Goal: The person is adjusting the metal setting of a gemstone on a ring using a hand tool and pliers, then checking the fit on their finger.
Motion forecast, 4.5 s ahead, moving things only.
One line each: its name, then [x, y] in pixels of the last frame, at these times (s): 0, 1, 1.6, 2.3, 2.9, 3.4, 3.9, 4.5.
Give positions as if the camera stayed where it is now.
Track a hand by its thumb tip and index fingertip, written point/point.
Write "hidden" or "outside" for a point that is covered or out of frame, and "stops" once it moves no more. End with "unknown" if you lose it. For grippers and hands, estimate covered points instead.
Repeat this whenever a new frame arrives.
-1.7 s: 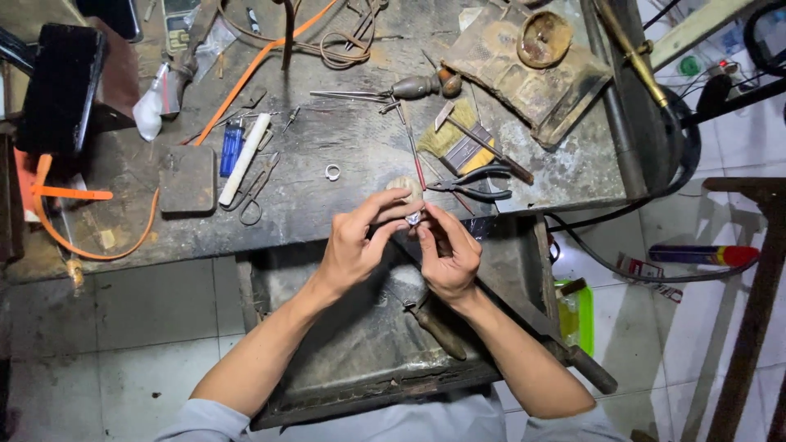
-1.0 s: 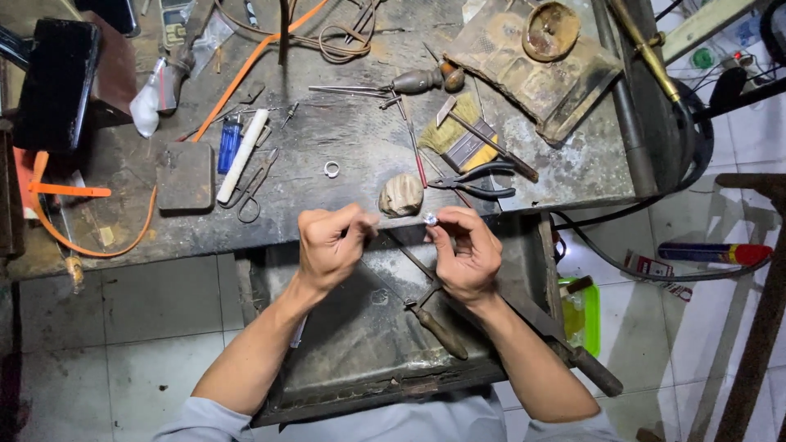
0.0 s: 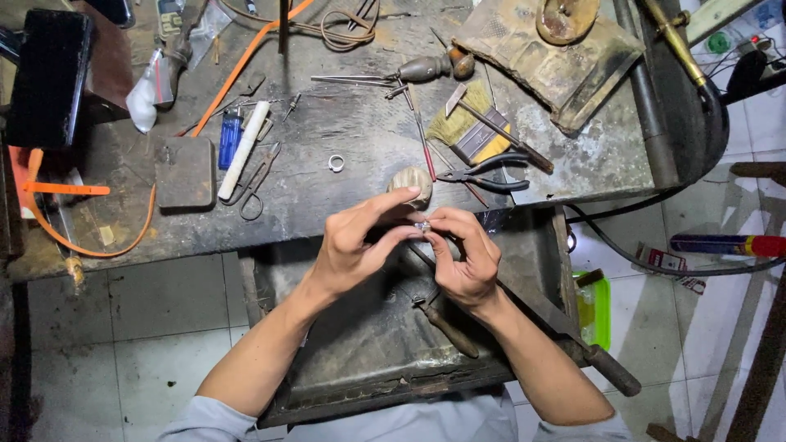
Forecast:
silver ring with gemstone: [422, 226] [375, 187] [315, 155] [320, 155] stops
left hand: [417, 226]/[417, 190] [377, 189]/[363, 149] [311, 158]/[311, 145] [306, 152]/[315, 141] [428, 296]/[416, 310] [348, 198]/[357, 185] [322, 164]/[317, 124] [329, 164]/[324, 130]
right hand: [426, 227]/[432, 220] [447, 212]/[454, 205] [440, 213]/[441, 207] [435, 214]/[436, 206] [421, 305]/[383, 250] [430, 232]/[408, 230] [420, 233]/[402, 235] [411, 241]/[399, 243]

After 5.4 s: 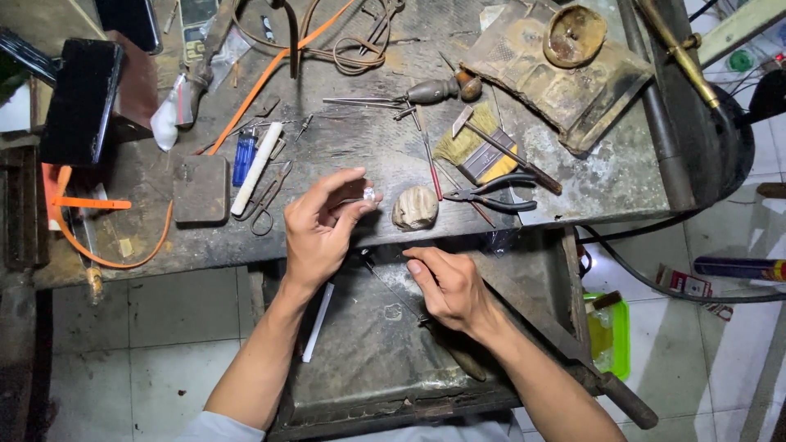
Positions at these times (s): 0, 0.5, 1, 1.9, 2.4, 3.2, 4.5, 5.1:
silver ring with gemstone: [368, 194] [388, 210] [369, 196] [396, 211] [415, 206] [448, 210] [419, 199] [406, 232]
silver band ring: [345, 179] [345, 179] [345, 179] [345, 179] [345, 179] [357, 216] [347, 314] [347, 314]
left hand: [368, 200]/[360, 169] [396, 216]/[387, 200] [377, 203]/[366, 182] [383, 227]/[352, 169] [356, 199]/[342, 158] [366, 226]/[361, 209] [408, 214]/[385, 180] [405, 241]/[414, 180]
right hand: [414, 259]/[404, 259] [467, 232]/[459, 220] [434, 164]/[431, 155] [513, 218]/[462, 143] [526, 259]/[499, 162] [552, 254]/[522, 169] [586, 205]/[500, 112] [345, 367]/[301, 273]

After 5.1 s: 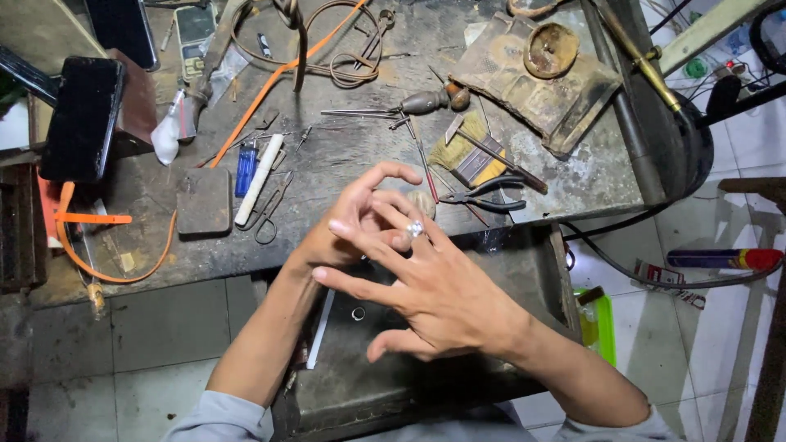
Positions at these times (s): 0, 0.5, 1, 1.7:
silver ring with gemstone: [415, 228] [417, 197] [424, 192] [396, 223]
left hand: [414, 237]/[418, 182] [317, 154]/[346, 171] [340, 165]/[347, 170] [387, 233]/[391, 174]
right hand: [365, 358]/[318, 273] [348, 226]/[373, 193] [374, 198]/[393, 207] [374, 338]/[311, 286]

